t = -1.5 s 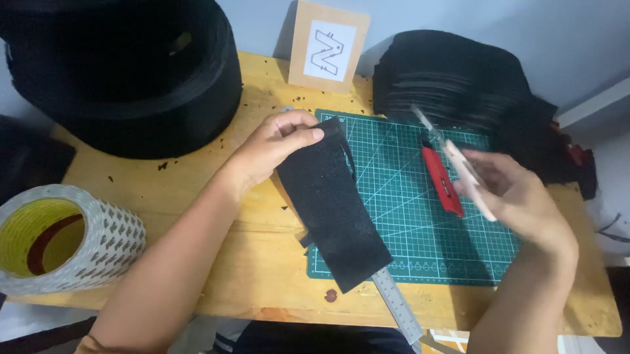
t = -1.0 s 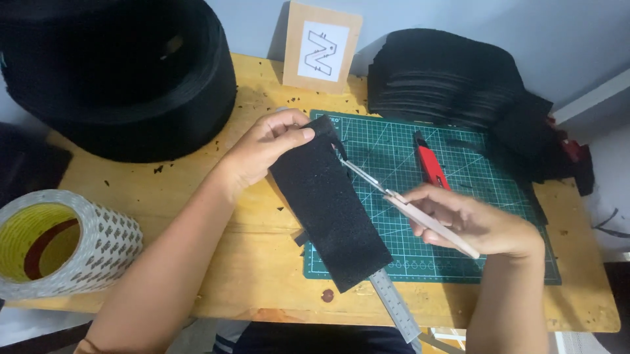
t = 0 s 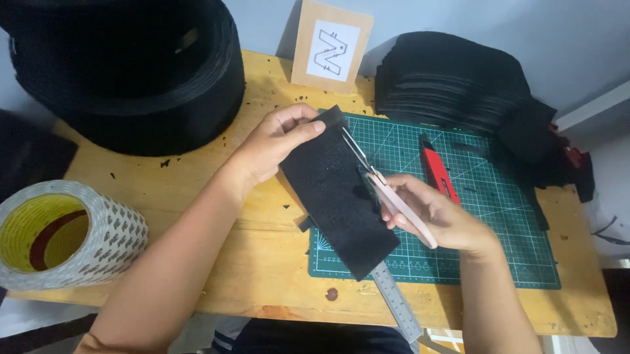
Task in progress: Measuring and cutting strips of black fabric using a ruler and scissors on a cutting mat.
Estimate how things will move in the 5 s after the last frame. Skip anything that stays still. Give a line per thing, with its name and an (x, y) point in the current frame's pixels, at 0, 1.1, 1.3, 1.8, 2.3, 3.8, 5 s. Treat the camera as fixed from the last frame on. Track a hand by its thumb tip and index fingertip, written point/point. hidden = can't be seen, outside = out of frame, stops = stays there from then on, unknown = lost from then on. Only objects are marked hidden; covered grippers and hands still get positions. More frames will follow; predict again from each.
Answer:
pale pink scissors: (381, 183) (366, 174) (367, 175) (365, 175) (364, 174) (400, 165) (427, 168)
wide black fabric strip: (338, 195) (338, 211) (338, 212) (337, 214) (338, 217) (346, 202) (354, 202)
red utility knife: (440, 174) (440, 174) (440, 174) (440, 174) (440, 174) (451, 176) (461, 180)
left hand: (326, 125)/(323, 120) (338, 146)/(340, 150) (339, 145)/(340, 151) (340, 143)/(342, 150) (340, 146)/(342, 152) (332, 141)/(339, 129) (352, 141)/(350, 135)
right hand: (390, 221)/(376, 195) (371, 207)/(355, 186) (372, 209)/(355, 188) (368, 207)/(354, 194) (370, 203)/(353, 193) (403, 194)/(412, 164) (377, 178)/(375, 184)

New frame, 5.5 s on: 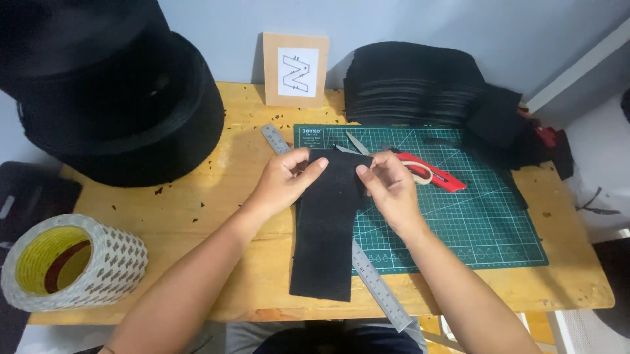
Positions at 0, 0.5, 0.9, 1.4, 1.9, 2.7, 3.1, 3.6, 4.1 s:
pale pink scissors: (386, 162) (386, 162) (373, 168) (376, 151) (369, 144) (354, 159) (351, 164) stops
wide black fabric strip: (326, 222) (301, 225) (301, 213) (297, 217) (292, 217) (297, 210) stops
left hand: (324, 163)/(308, 177) (322, 166)/(316, 163) (309, 150)/(303, 149) (308, 148)/(309, 136) (307, 146)/(306, 133) (306, 142)/(306, 130) (305, 143)/(308, 133) stops
right hand: (361, 169)/(365, 170) (373, 172)/(375, 158) (382, 196)/(388, 167) (390, 180)/(391, 154) (367, 177)/(366, 152) (362, 194)/(346, 180) (361, 199)/(345, 182) (358, 201)/(345, 179) (351, 199)/(347, 164)

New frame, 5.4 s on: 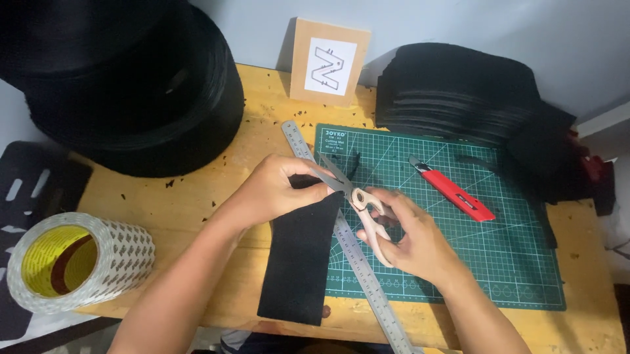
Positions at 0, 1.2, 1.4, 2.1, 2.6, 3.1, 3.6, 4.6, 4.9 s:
pale pink scissors: (361, 202) (364, 206) (365, 211) (366, 214) (364, 213) stops
wide black fabric strip: (300, 250) (304, 257) (309, 262) (311, 264) (311, 263) stops
right hand: (365, 235)/(369, 192) (362, 243)/(364, 194) (372, 246)/(355, 211) (378, 252)/(355, 219) (373, 249)/(355, 218) (370, 244)/(354, 214) (368, 243)/(352, 215) stops

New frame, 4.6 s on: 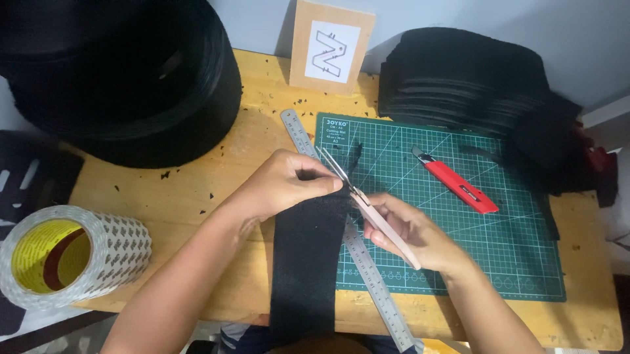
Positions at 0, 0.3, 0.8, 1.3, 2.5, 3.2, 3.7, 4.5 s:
pale pink scissors: (363, 205) (365, 203) (366, 203) (367, 205) (366, 207) (364, 201) (369, 206) (390, 174)
left hand: (342, 185)/(343, 180) (343, 185)/(344, 181) (345, 187)/(345, 182) (343, 189)/(346, 180) (343, 190)/(346, 186) (333, 192)/(338, 184) (342, 198)/(349, 187) (345, 190)/(355, 181)
right hand: (371, 235)/(355, 208) (369, 237)/(353, 209) (371, 236)/(353, 209) (377, 236)/(355, 219) (369, 245)/(359, 208) (367, 235)/(371, 190) (368, 246)/(367, 197) (373, 210)/(373, 183)

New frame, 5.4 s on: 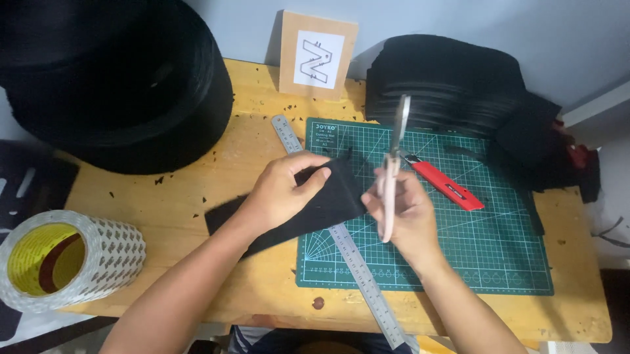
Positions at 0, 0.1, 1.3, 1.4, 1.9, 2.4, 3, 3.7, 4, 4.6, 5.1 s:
pale pink scissors: (393, 167) (376, 175) (362, 197) (361, 197) (359, 197) (360, 199) (358, 201) (362, 189) (382, 179) (463, 141) (377, 200)
wide black fabric strip: (290, 214) (275, 201) (283, 197) (284, 198) (283, 195) (284, 196) (284, 198) (282, 198) (286, 201) (351, 154) (308, 205)
left hand: (327, 169)/(333, 162) (327, 170)/(330, 162) (331, 183)/(336, 173) (333, 186)/(336, 175) (337, 183)/(336, 178) (336, 184)/(337, 180) (336, 186)/(333, 187) (337, 187)/(339, 182) (344, 191)/(348, 180) (275, 143)/(273, 136) (285, 132)/(284, 121)
right hand: (365, 198)/(378, 175) (355, 205)/(365, 181) (357, 227)/(361, 187) (356, 226)/(360, 186) (355, 225)/(361, 189) (353, 227)/(357, 189) (352, 231)/(354, 193) (356, 223)/(358, 197) (355, 210)/(361, 182) (418, 165)/(441, 154) (370, 242)/(365, 214)

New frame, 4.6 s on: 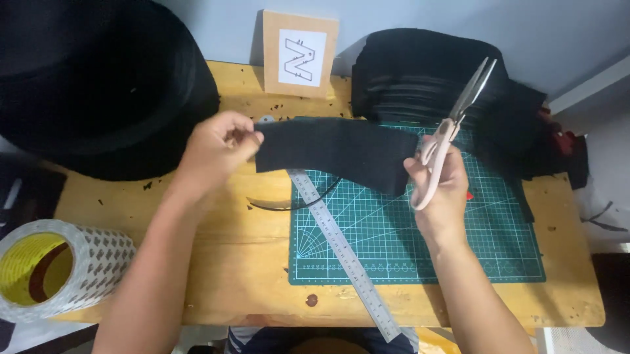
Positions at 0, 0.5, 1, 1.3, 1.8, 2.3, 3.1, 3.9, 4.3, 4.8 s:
pale pink scissors: (447, 133) (364, 195) (349, 179) (351, 177) (346, 177) (353, 184) (347, 184) (344, 186) stops
wide black fabric strip: (337, 150) (296, 203) (322, 244) (317, 239) (301, 239) (288, 226) (288, 225) (294, 230) (297, 233) (299, 236)
left hand: (261, 142)/(258, 136) (269, 131)/(268, 120) (324, 185)/(328, 164) (320, 175)/(320, 161) (327, 172)/(329, 163) (314, 162)/(315, 154) (317, 166)/(321, 157) (317, 172)/(319, 162) (319, 173)/(322, 165) (320, 176)/(324, 166)
right hand: (403, 158)/(426, 147) (358, 236)/(353, 209) (334, 206)/(348, 178) (334, 201)/(349, 176) (330, 203)/(341, 179) (348, 209)/(354, 172) (344, 209)/(347, 177) (339, 212)/(345, 180) (337, 214)/(341, 179) (335, 217)/(338, 181)

